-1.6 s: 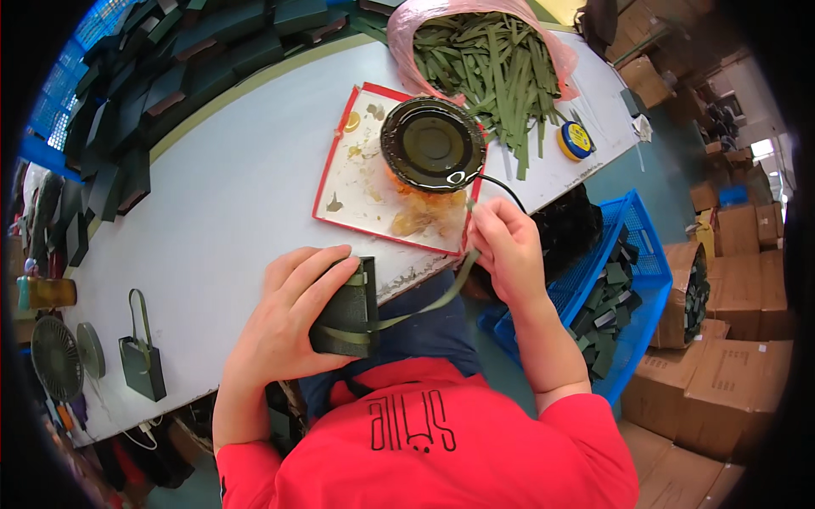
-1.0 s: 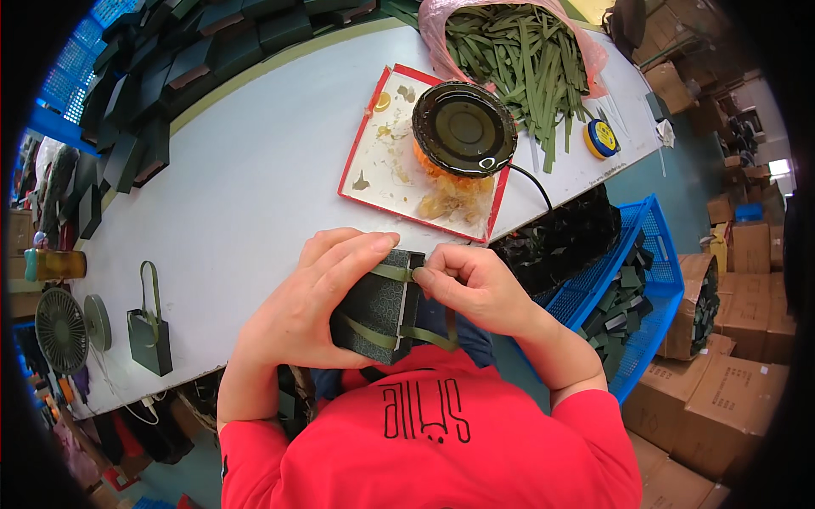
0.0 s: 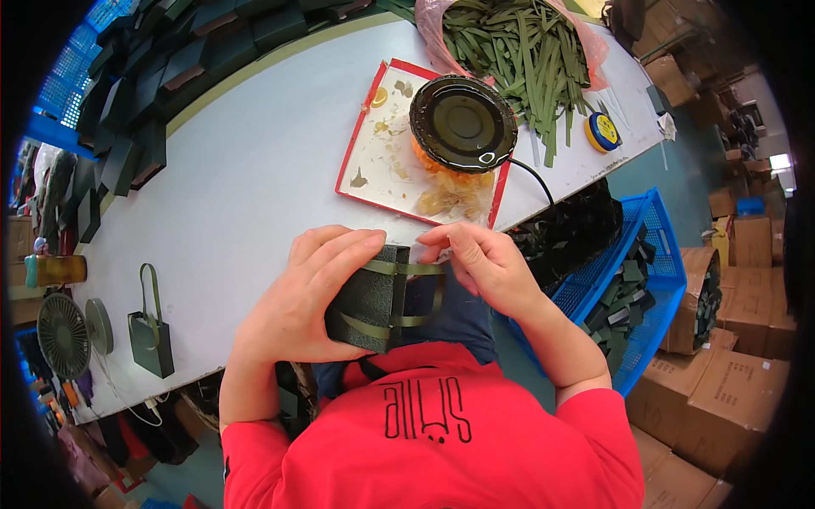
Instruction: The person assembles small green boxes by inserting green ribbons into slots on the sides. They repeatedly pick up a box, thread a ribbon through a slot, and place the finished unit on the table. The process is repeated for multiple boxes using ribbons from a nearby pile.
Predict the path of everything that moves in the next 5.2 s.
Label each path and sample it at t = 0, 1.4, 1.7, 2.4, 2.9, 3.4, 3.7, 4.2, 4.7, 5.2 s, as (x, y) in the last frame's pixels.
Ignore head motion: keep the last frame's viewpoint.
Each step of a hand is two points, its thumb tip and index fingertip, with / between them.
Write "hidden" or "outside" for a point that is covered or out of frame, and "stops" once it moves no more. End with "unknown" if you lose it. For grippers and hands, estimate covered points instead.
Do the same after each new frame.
dark green box: (369, 300) (366, 282) (325, 276) (320, 279) (109, 340) (137, 364) stops
dark green box: hidden hidden hidden hidden (108, 176) (108, 176) (123, 152) (195, 163) (267, 253) (287, 257)
dark green box: hidden hidden hidden hidden (153, 152) (153, 152) (153, 152) (241, 157) (246, 161) (246, 161)
green ribbon: (438, 295) (426, 273) (400, 261) (400, 265) (140, 281) (133, 287) stops
left hand: (367, 332)/(383, 239) (366, 319)/(375, 225) (345, 325)/(318, 211) (341, 315)/(304, 203) (148, 320)/(92, 312) (136, 221)/(103, 194) (150, 142)/(116, 131) (211, 183)/(176, 140) (262, 306)/(284, 263) (291, 301)/(274, 227)
right hand: (445, 239)/(421, 248) (464, 254)/(461, 260) (670, 206)/(660, 196) (555, 204)/(533, 203) (583, 192)/(573, 180) (605, 193)/(589, 203) (589, 199)/(590, 185) (575, 173)/(570, 175) (553, 139)/(555, 152) (527, 132)/(522, 115)

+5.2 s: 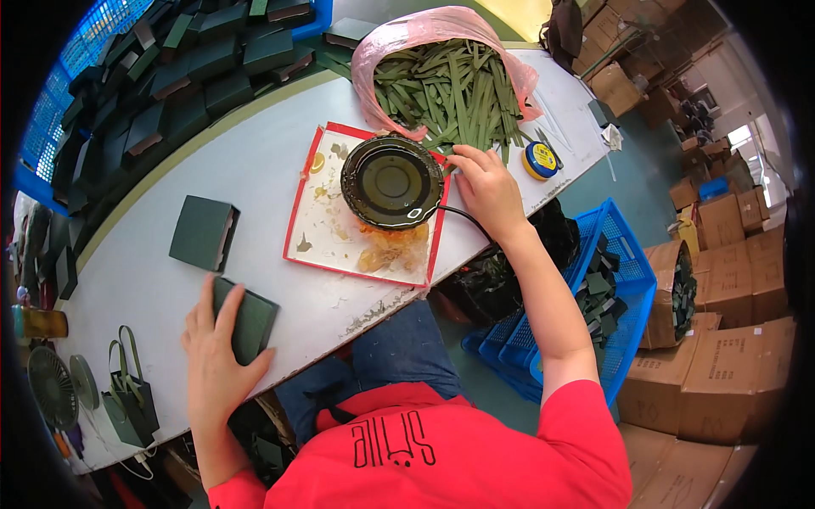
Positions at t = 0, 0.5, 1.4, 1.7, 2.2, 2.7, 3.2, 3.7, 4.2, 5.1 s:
dark green box: (246, 321) (257, 320) hidden hidden (268, 316) (301, 342) (312, 350) (283, 334) (303, 337) (293, 345)
green ribbon: (456, 163) (467, 187) (432, 267) (430, 268) (430, 266) (350, 356) (366, 355) (363, 331) (360, 344) (404, 311)
right hand: (463, 174)/(456, 160) (490, 176)/(483, 172) (435, 224)/(432, 235) (430, 220)/(430, 235) (439, 247)/(438, 257) (347, 361)/(360, 364) (347, 362)/(364, 369) (418, 303)/(404, 300) (372, 322)/(373, 320) (465, 268)/(445, 260)

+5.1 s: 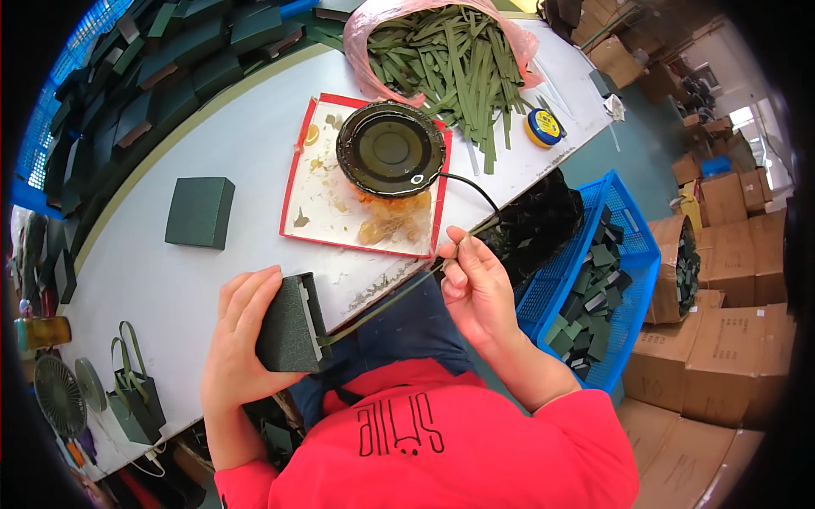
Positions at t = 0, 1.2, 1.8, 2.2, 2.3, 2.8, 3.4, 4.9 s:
dark green box: (292, 326) (314, 319) (318, 319) (329, 327) (329, 329) (338, 338) (333, 341) (236, 309)
green ribbon: (407, 285) (408, 275) (411, 302) (397, 347) (396, 343) (387, 343) (384, 352) (237, 292)
left hand: (303, 357)/(282, 277) (320, 352)/(307, 271) (323, 355)/(312, 264) (335, 361)/(322, 267) (335, 361)/(323, 268) (333, 362)/(342, 291) (334, 369)/(337, 291) (262, 347)/(258, 311)
right hand: (470, 238)/(449, 230) (436, 189)/(430, 200) (427, 234)/(424, 245) (364, 292)/(373, 300) (363, 292)/(372, 300) (362, 305)/(376, 316) (357, 310)/(365, 315) (495, 135)/(508, 146)

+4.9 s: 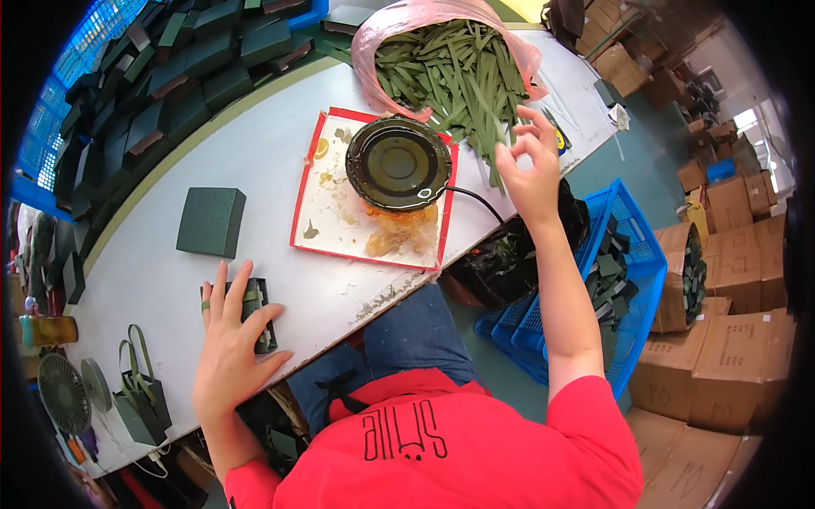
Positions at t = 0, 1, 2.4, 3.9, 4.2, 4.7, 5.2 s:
dark green box: (247, 316) (247, 292) (305, 315) (318, 316) (302, 310) (308, 318) (286, 327)
green ribbon: (248, 299) (261, 297) (274, 332) (294, 341) (275, 337) (275, 340) (257, 343)
green ribbon: (499, 134) (444, 239) (355, 334) (360, 326) (367, 313) (375, 322) (400, 295)
left hand: (272, 354)/(269, 318) (265, 315)/(243, 283) (335, 358)/(289, 293) (334, 347)/(305, 300) (319, 339)/(283, 298) (333, 344)/(285, 304) (314, 361)/(267, 317)
right hand: (502, 149)/(514, 160) (454, 208)/(451, 213) (360, 337)/(372, 339) (364, 331)/(365, 323) (392, 304)/(387, 296) (369, 351)/(350, 333) (475, 241)/(455, 229)

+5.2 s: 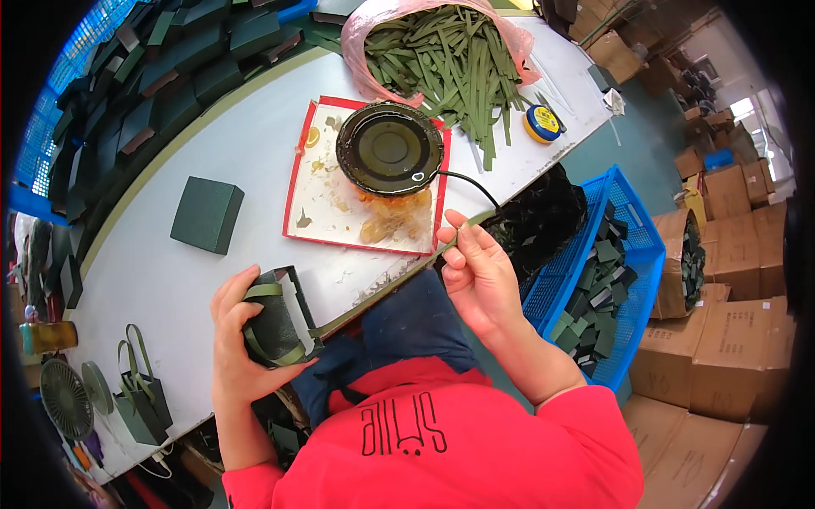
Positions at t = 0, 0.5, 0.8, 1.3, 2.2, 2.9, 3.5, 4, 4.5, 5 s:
dark green box: (280, 318) (297, 313) (305, 313) (301, 313) (323, 331) (314, 322) (338, 328) (293, 324) (230, 315) (239, 338)
green ribbon: (252, 336) (269, 334) (275, 334) (272, 334) (293, 350) (283, 342) (340, 301) (255, 337) (212, 333) (231, 331)
green ribbon: (395, 282) (405, 274) (406, 276) (409, 276) (406, 351) (382, 314) (389, 331) (373, 323) (303, 265) (300, 274)
left hand: (310, 352)/(260, 308) (320, 351)/(279, 301) (327, 352)/(288, 300) (325, 352)/(284, 301) (344, 365)/(310, 310) (332, 358)/(300, 309) (345, 360)/(327, 316) (327, 388)/(264, 295) (277, 341)/(173, 278) (272, 368)/(193, 288)
right hand: (469, 225)/(448, 214) (441, 196)/(433, 206) (431, 187)/(432, 201) (436, 192)/(440, 205) (358, 299)/(375, 304) (439, 230)/(421, 229) (356, 293)/(360, 297) (434, 237)/(415, 243) (391, 282)/(384, 261) (341, 376)/(302, 354)

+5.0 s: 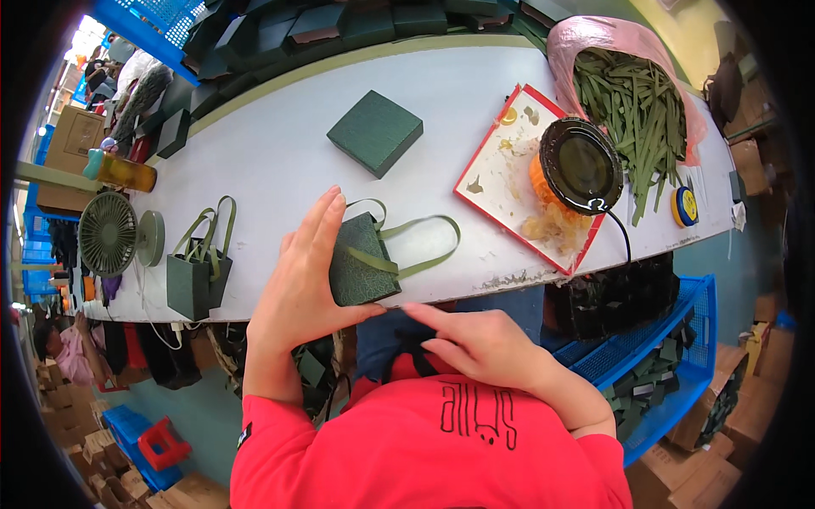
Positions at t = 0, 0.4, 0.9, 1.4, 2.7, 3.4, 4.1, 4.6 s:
dark green box: (362, 262) (369, 268) (349, 269) (343, 318) (417, 255) (407, 245) (393, 300) (401, 318)
green ribbon: (357, 252) (436, 243) (447, 272) (465, 335) (408, 233) (445, 247) (363, 187) (400, 220)
green ribbon: (456, 233) (467, 242) (457, 254) (463, 317) (445, 242) (477, 255) (404, 182) (459, 223)
left hand: (372, 305)/(342, 192) (379, 316)/(354, 205) (349, 315)/(337, 212) (313, 328)/(383, 240) (439, 307)/(425, 185) (433, 302)/(409, 180) (355, 339)/(419, 215) (408, 366)/(433, 224)
right hand: (438, 343)/(416, 306) (424, 322)/(421, 269) (462, 292)/(465, 283) (462, 353)/(482, 343) (702, 232)/(456, 118) (620, 284)/(477, 156) (482, 299)/(484, 282) (429, 313)/(428, 295)

